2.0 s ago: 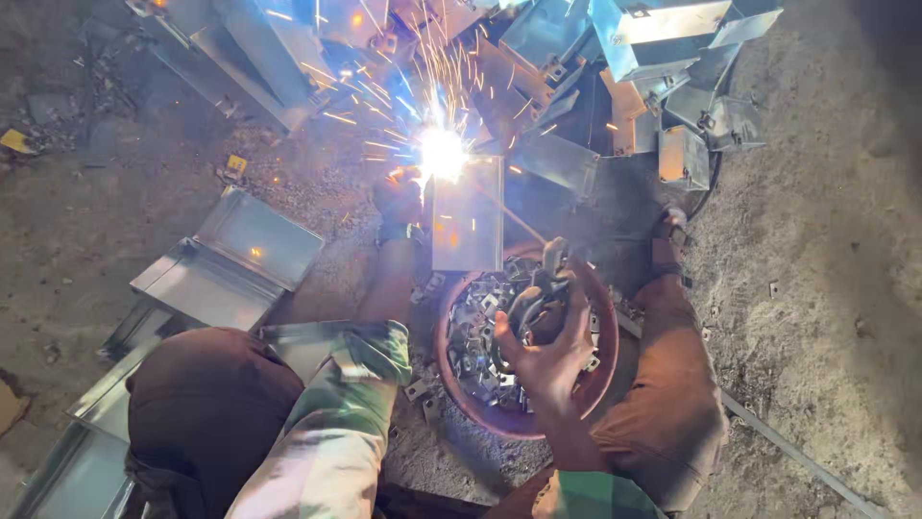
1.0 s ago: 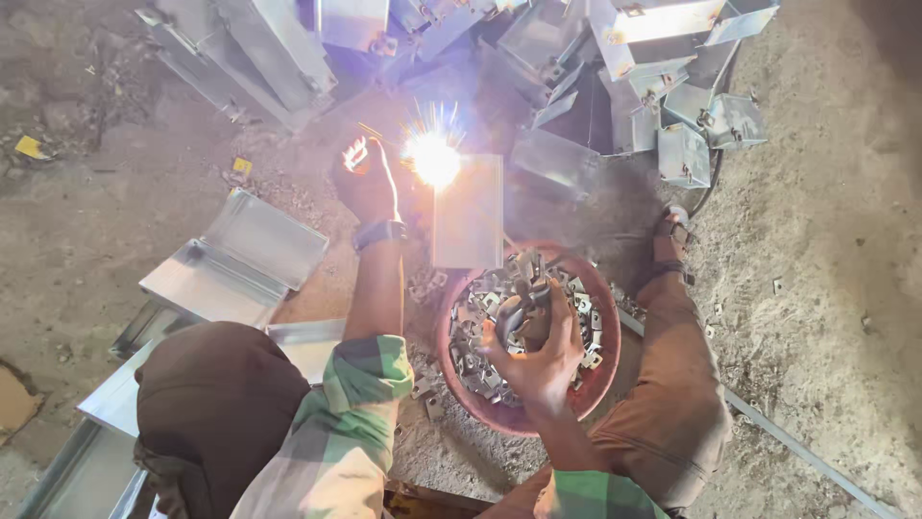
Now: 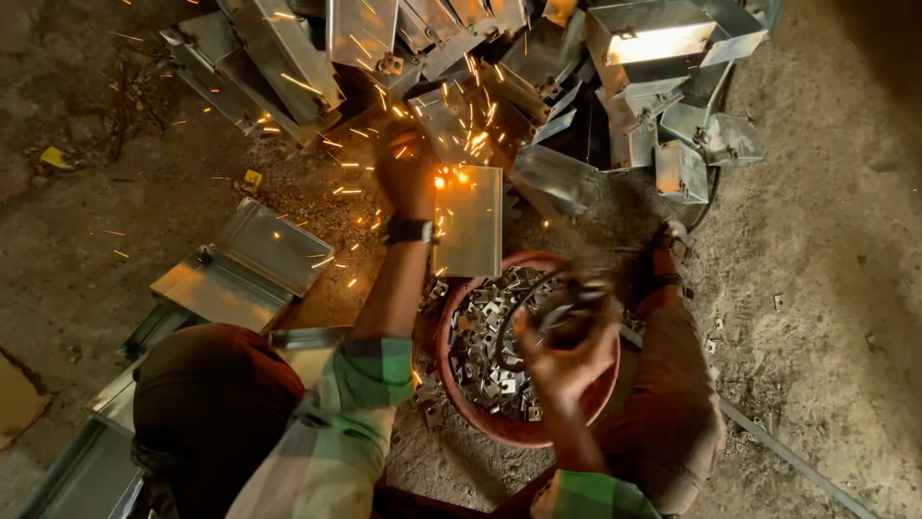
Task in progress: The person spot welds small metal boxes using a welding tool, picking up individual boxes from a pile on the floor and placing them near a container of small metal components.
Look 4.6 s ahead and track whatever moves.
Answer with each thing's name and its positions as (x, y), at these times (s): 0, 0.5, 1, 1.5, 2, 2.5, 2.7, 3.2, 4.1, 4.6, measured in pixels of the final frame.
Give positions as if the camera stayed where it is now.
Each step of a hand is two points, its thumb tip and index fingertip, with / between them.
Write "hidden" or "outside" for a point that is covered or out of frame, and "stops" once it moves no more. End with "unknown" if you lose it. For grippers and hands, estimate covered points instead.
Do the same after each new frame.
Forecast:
welding electrode holder: (579, 300) (742, 344) (729, 330) (709, 317) (678, 302) (585, 283) (561, 283) (554, 276) (544, 269) (534, 284)
shallow sheet metal box: (468, 222) (457, 237) (469, 223) stops
small square metal tab: (439, 179) (425, 198) (503, 256) stops
left hand: (427, 136)/(414, 122) (466, 272)/(485, 298) (507, 207)/(452, 159) (460, 328)/(468, 315) (455, 322)/(452, 324) (435, 182)/(426, 181) (433, 184)/(428, 190) (426, 189)/(423, 192) (412, 187)/(417, 180) (419, 187)/(416, 190)
right hand: (528, 305)/(594, 281) (697, 335)/(773, 345) (679, 322)/(765, 330) (657, 312)/(736, 317) (621, 308)/(699, 301) (533, 306)/(602, 279) (514, 305)/(582, 275) (510, 304)/(572, 272) (500, 294)/(565, 261) (489, 306)/(555, 273)

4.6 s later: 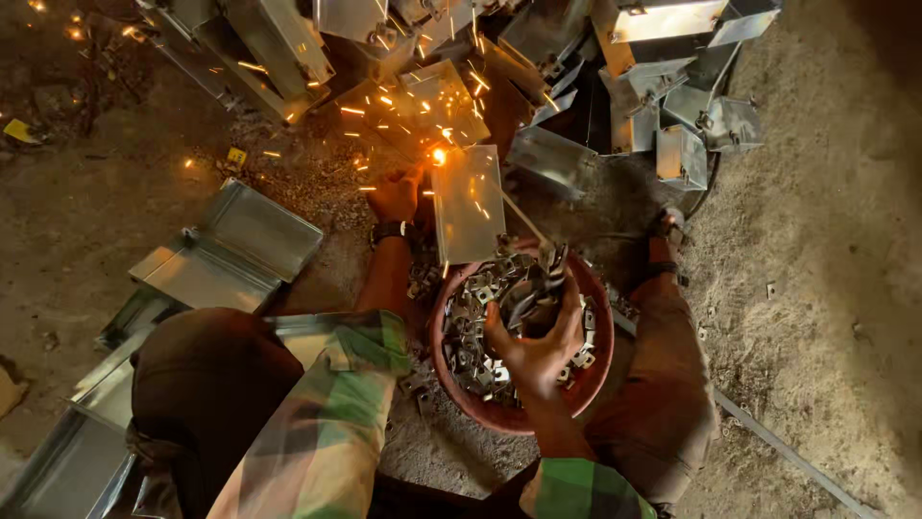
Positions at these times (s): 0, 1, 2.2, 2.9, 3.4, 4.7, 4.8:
welding electrode holder: (545, 281) (517, 282) (685, 305) (701, 310) (695, 305) (698, 313) (698, 313)
shallow sheet metal box: (264, 229) (264, 229) (264, 229) (264, 229) (298, 245) (467, 206) (467, 206)
small square metal tab: (435, 157) hidden (496, 170) hidden hidden hidden hidden
left hand: (415, 167)/(411, 170) (350, 162)/(342, 156) (433, 214)/(442, 223) (369, 187)/(341, 191) (336, 271)/(336, 278) (463, 289)/(461, 284) (475, 305)/(471, 294)
right hand: (496, 303)/(567, 270) (479, 317)/(542, 275) (627, 303)/(715, 304) (648, 306)/(726, 308) (648, 302)/(714, 298) (650, 311)/(724, 305) (650, 310)/(724, 303)

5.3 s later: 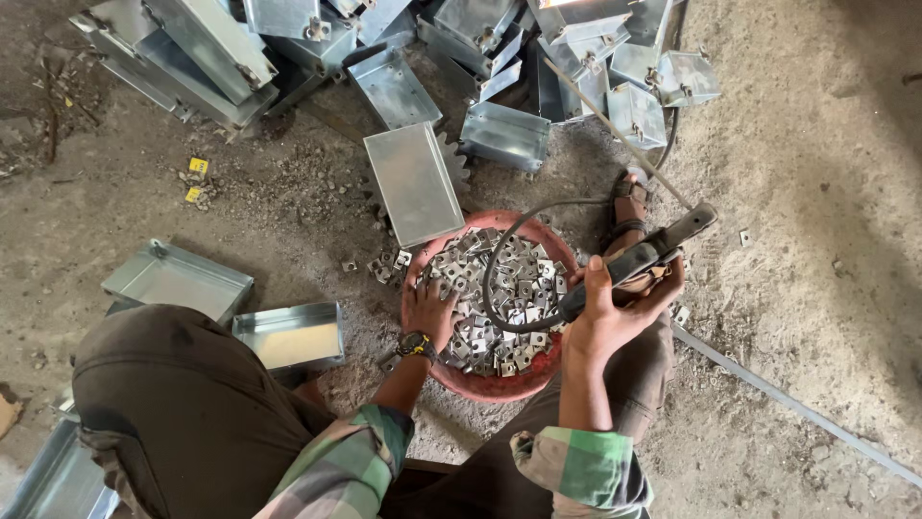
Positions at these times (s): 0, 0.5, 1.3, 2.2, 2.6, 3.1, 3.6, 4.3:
welding electrode holder: (645, 257) (635, 247) (576, 241) (500, 230) (491, 226) (480, 223) (480, 217) (480, 232)
left hand: (460, 317)/(456, 291) (453, 290)/(456, 285) (390, 156)/(385, 154) (368, 153)/(366, 155) (369, 157)/(367, 164) (369, 166)/(368, 159) (358, 165)/(356, 158) (368, 154)/(369, 158)
right hand: (594, 260)/(673, 248) (585, 258)/(657, 239) (522, 262)/(587, 232) (458, 261)/(517, 224) (452, 257)/(510, 216) (442, 253)/(500, 208) (447, 250)/(494, 205) (439, 254)/(501, 209)

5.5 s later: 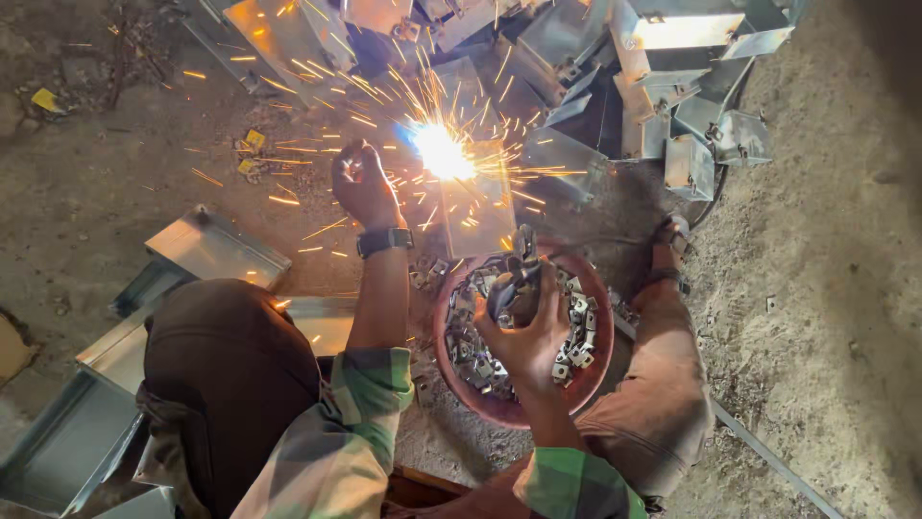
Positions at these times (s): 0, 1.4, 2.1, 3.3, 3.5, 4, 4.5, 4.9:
welding electrode holder: (521, 274) (766, 330) (692, 296) (648, 276) (610, 268) (567, 259) (547, 255) (539, 247)
small square metal tab: hidden hidden hidden hidden hidden (443, 170) (432, 157) (433, 155)
left hand: (367, 148)/(358, 143) (496, 186)/(459, 135) (469, 304)/(466, 288) (403, 254)/(388, 251) (432, 176)/(428, 174) (443, 181)/(425, 168) (421, 161)/(415, 166) (419, 167)/(415, 163)
right hand: (485, 302)/(548, 258) (727, 320)/(795, 331) (641, 295)/(719, 292) (598, 282)/(664, 267) (559, 280)/(628, 263) (521, 280)/(586, 251) (505, 278)/(570, 249) (495, 273)/(558, 237)

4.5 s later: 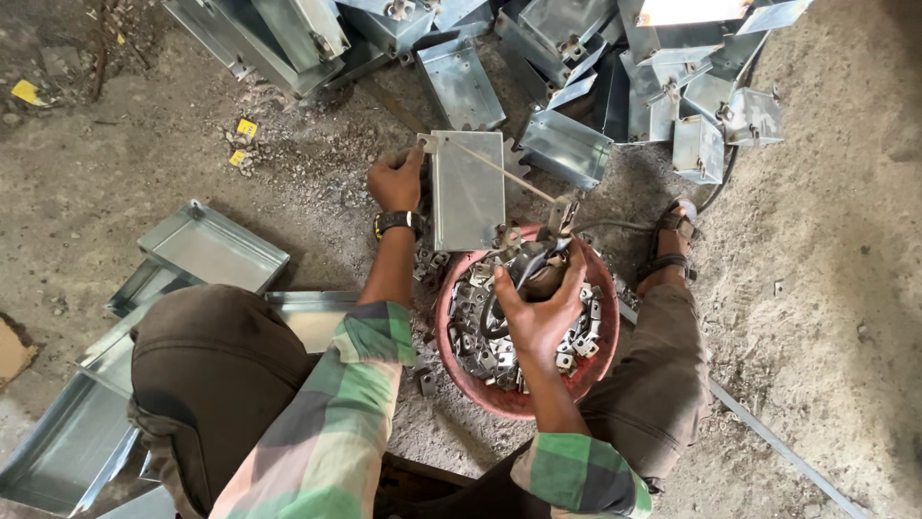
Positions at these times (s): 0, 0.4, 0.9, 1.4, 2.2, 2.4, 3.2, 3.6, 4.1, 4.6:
welding electrode holder: (547, 245) (538, 237) (531, 232) (518, 246) (502, 257) (501, 259) (639, 267) (736, 332) (756, 353) (751, 343)
shallow sheet metal box: (468, 190) (468, 190) (468, 190) (468, 190) (468, 190) (468, 190) (468, 190) (453, 201) outside hidden
small square metal tab: (507, 235) (507, 235) (507, 235) (507, 235) (507, 235) (507, 235) (507, 235) (483, 262) hidden hidden
small square metal tab: (428, 143) (429, 141) (430, 139) (432, 136) hidden hidden (427, 149) (439, 148) outside hidden
left hand: (417, 147)/(411, 153) (415, 154)/(411, 150) (412, 150)/(406, 147) (415, 145)/(408, 151) (360, 127)/(356, 127) (347, 125)/(342, 122) (409, 207)/(420, 214) (408, 222)/(417, 225) outside (376, 317)/(367, 313)
right hand: (504, 270)/(571, 239) (493, 265)/(559, 227) (488, 264)/(550, 227) (478, 269)/(545, 229) (468, 292)/(526, 242) (467, 292)/(523, 241) (579, 277)/(657, 265) (693, 322)/(758, 330) (730, 335)/(787, 351) (720, 330)/(777, 340)

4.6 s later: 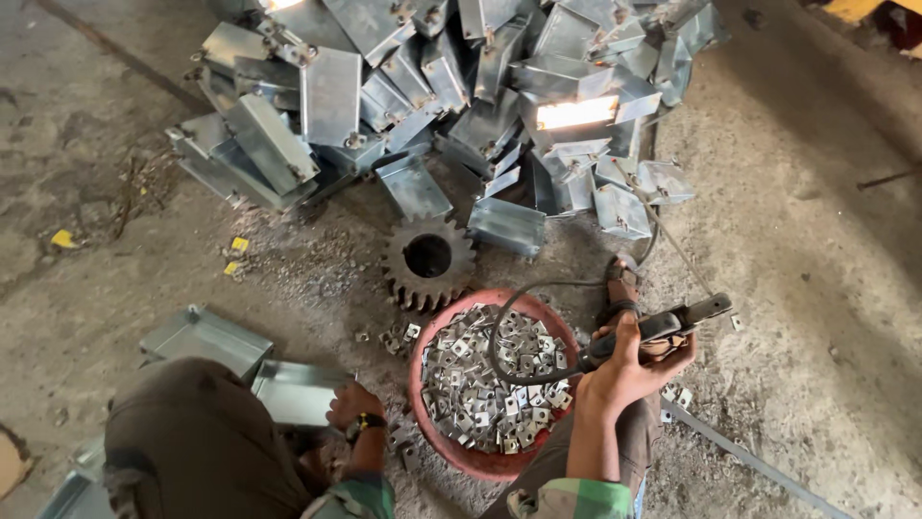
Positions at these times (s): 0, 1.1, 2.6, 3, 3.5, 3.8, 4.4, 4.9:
welding electrode holder: (663, 326) (659, 318) (650, 310) (647, 309) (642, 303) (625, 297) (501, 287) (483, 286)
shallow sheet metal box: (303, 394) (411, 250) (429, 253) stops
left hand: (363, 392)/(355, 390) (424, 291)/(410, 283) (462, 361)/(466, 354) (444, 344)/(450, 325) (459, 393)/(449, 359) (430, 337)/(429, 338) (397, 238)/(380, 226) (393, 237)/(391, 244)
right hand: (631, 319)/(686, 319) (628, 312)/(680, 312) (621, 304)/(673, 302) (619, 304)/(668, 301) (612, 297)/(663, 295) (592, 296)/(645, 286) (467, 304)/(522, 275) (445, 305)/(501, 272)

